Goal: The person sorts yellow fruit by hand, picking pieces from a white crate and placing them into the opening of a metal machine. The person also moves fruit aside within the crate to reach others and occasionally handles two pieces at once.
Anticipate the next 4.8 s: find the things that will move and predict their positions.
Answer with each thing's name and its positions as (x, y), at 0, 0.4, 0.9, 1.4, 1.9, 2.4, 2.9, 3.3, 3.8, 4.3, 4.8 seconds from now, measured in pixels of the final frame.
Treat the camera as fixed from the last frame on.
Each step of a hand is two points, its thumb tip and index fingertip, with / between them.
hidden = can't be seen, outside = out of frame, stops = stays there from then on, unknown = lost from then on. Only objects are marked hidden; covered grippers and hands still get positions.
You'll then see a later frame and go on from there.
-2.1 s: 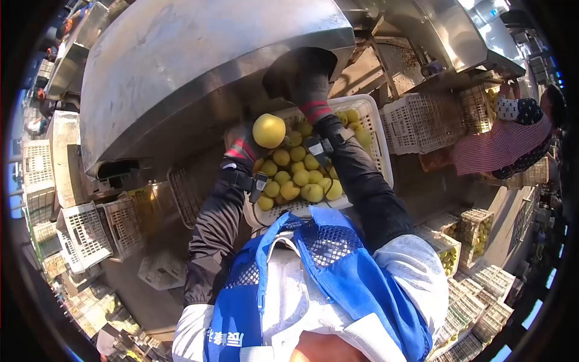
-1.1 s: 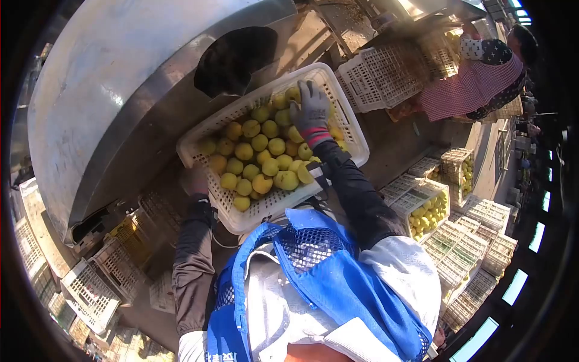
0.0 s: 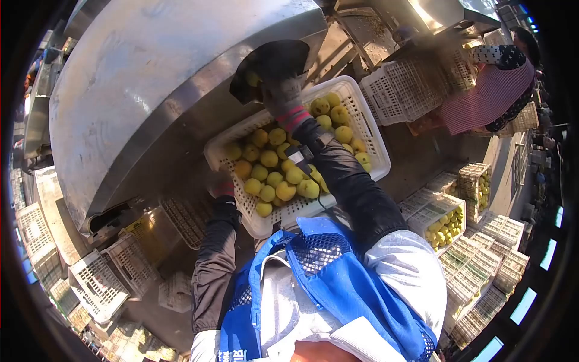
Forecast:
yellow fruit: (339, 114) (338, 113) (294, 109) (249, 55) hidden hidden hidden hidden hidden hidden hidden
yellow fruit: hidden hidden hidden hidden (312, 108) (256, 73) hidden hidden hidden hidden hidden
yellow fruit: hidden hidden hidden hidden hidden hidden (307, 126) (298, 117) hidden hidden hidden
yellow fruit: hidden hidden hidden hidden hidden hidden hidden hidden hidden (302, 129) (260, 92)
right hand: (265, 87)/(261, 73) (320, 127)/(329, 114) (291, 122)/(307, 98) (288, 95)/(303, 82) (309, 117)/(321, 99) (273, 89)/(273, 72) (301, 128)/(317, 118) (297, 132)/(309, 109) (287, 103)/(293, 83) (303, 141)/(303, 117) (271, 100)/(259, 87)

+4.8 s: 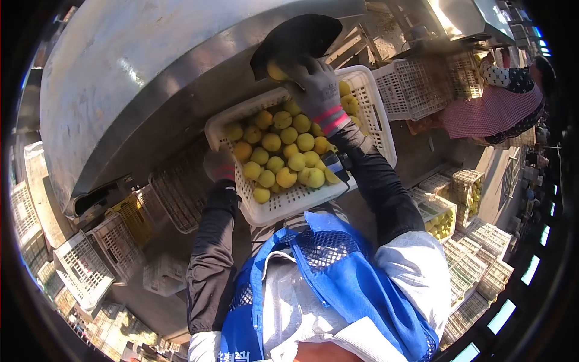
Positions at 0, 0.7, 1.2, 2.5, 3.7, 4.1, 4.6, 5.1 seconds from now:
yellow fruit: hidden hidden hidden hidden (297, 105) (299, 106) (276, 47) hidden
right hand: (289, 80)/(280, 63) (277, 127)/(281, 112) (297, 94)/(308, 66) (299, 99)/(316, 72) (289, 113)/(304, 103) (293, 118)/(309, 98) (270, 60)/(296, 40) (338, 109)/(350, 97)

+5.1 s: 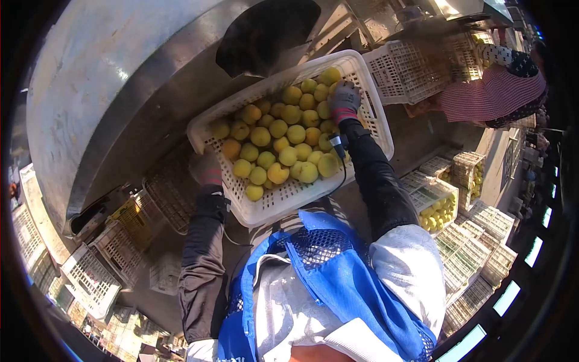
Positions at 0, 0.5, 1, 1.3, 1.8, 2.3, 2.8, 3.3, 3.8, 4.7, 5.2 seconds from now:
yellow fruit: (336, 89) (277, 68) hidden hidden hidden hidden hidden hidden hidden hidden hidden
yellow fruit: hidden hidden (290, 112) (286, 106) (256, 65) hidden hidden hidden hidden hidden hidden
yellow fruit: hidden hidden hidden hidden hidden (278, 127) (270, 72) hidden hidden hidden hidden
yellow fruit: hidden hidden hidden hidden hidden hidden hidden (285, 156) (275, 89) (269, 69) hidden
yellow fruit: hidden hidden hidden hidden hidden hidden hidden (305, 174) (305, 174) (311, 171) (329, 165)
left hand: (208, 146)/(207, 156) (209, 145)/(204, 154) (207, 145)/(206, 155) (207, 146)/(205, 156) (209, 145)/(205, 154) (207, 145)/(206, 155) (209, 144)/(206, 155) (208, 145)/(206, 155) (209, 145)/(205, 154) (316, 180)/(306, 156) (329, 179)/(320, 150)
right hand: (329, 96)/(341, 84) (269, 82)/(290, 51) (284, 111)/(296, 99) (281, 116)/(295, 102) (256, 81)/(262, 53) (275, 125)/(286, 110) (263, 89)/(283, 58) (285, 159)/(288, 142) (269, 110)/(289, 76) (262, 87)/(280, 52) (322, 112)/(328, 95)

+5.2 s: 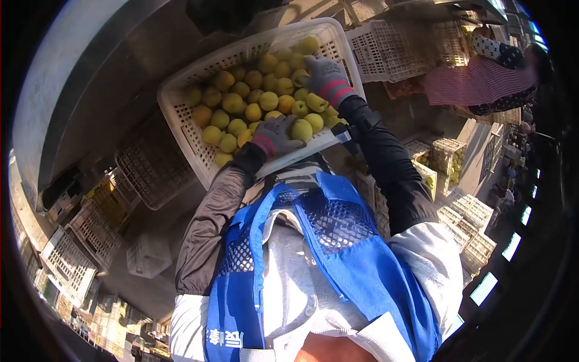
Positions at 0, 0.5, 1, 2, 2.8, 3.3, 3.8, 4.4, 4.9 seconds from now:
yellow fruit: (301, 131) (265, 124) (209, 106) (212, 74) outside hidden hidden hidden hidden
yellow fruit: (273, 118) (261, 93) (198, 67) hidden hidden hidden hidden hidden hidden
yellow fruit: hidden (292, 92) (247, 49) hidden hidden hidden hidden hidden hidden
yellow fruit: hidden hidden hidden hidden hidden (314, 82) (276, 62) (239, 34) hidden
orange-yellow fruit: hidden hidden hidden hidden hidden hidden (241, 80) (208, 59) (213, 53)
left hand: (302, 147)/(293, 117) (264, 104)/(267, 95) (203, 79)/(203, 63) (197, 60)/(216, 57) (236, 105)/(231, 100) (256, 145)/(254, 127) (221, 76)/(249, 66) (223, 64)/(216, 51) (229, 62)/(209, 46)
right hand: (296, 76)/(303, 60) (291, 96)/(299, 75) (241, 71)/(262, 30) (228, 26)/(245, 5) (227, 12)/outside (311, 91)/(316, 73) (290, 65)/(283, 49) (246, 47)/(259, 13) (228, 47)/(243, 7)

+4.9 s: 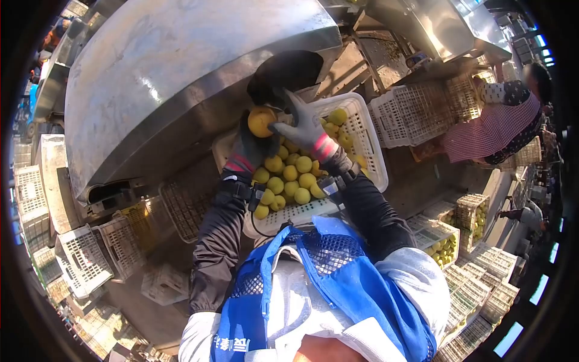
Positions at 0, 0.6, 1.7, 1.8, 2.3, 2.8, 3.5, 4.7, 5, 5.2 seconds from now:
yellow fruit: hidden hidden (300, 119) (289, 106) hidden hidden hidden hidden hidden hidden
yellow fruit: hidden hidden (277, 153) (267, 148) (272, 129) hidden hidden hidden hidden hidden
yellow fruit: hidden hidden hidden hidden hidden hidden hidden (276, 116) (273, 80) (264, 58)
left hand: (274, 130)/(259, 114) (295, 175)/(289, 165) (276, 161)/(276, 156) (267, 156)/(267, 151) (260, 127)/(267, 132) (279, 153)/(279, 150) (335, 180)/(333, 163) (278, 119)/(269, 107) (267, 124)/(266, 117) (300, 153)/(298, 144)
right hand: (274, 119)/(285, 87) (278, 95)/(288, 77) (299, 136)/(312, 110) (286, 121)/(301, 96) (278, 144)/(282, 111) (288, 97)/(296, 81) (345, 172)/(351, 152) (280, 136)/(286, 106) (273, 93)/(285, 71) (314, 95)/(320, 76)

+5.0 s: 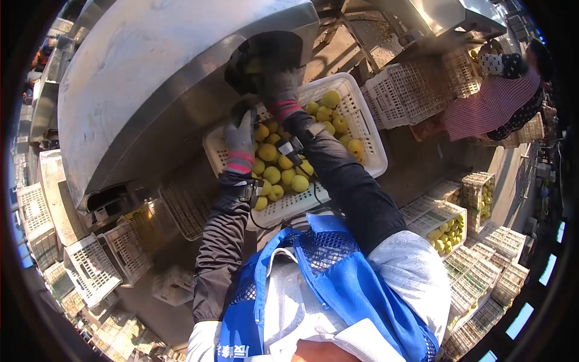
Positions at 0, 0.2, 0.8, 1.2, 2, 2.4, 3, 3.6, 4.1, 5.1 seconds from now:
yellow fruit: (253, 67) (241, 45) hidden hidden hidden hidden hidden hidden hidden hidden
orange-yellow fruit: hidden hidden hidden (308, 117) (263, 76) (257, 76) hidden hidden hidden hidden
yellow fruit: hidden hidden hidden (276, 129) (255, 104) (248, 115) (239, 112) (248, 58) hidden hidden
left hand: (253, 112)/(252, 106) (291, 139)/(290, 130) (351, 166)/(340, 154) (283, 138)/(270, 121) (263, 115)/(241, 97) (258, 123)/(239, 106) (250, 122)/(226, 104) (267, 128)/(261, 118) (335, 127)/(317, 106) (329, 120)/(318, 112)
right hand: (257, 80)/(266, 57) (297, 77)/(302, 57) (347, 157)/(345, 144) (302, 129)/(316, 105) (256, 120)/(267, 88) (259, 88)/(277, 66) (256, 89)/(274, 65) (251, 76)/(265, 56) (339, 140)/(345, 128) (321, 106)/(334, 97)

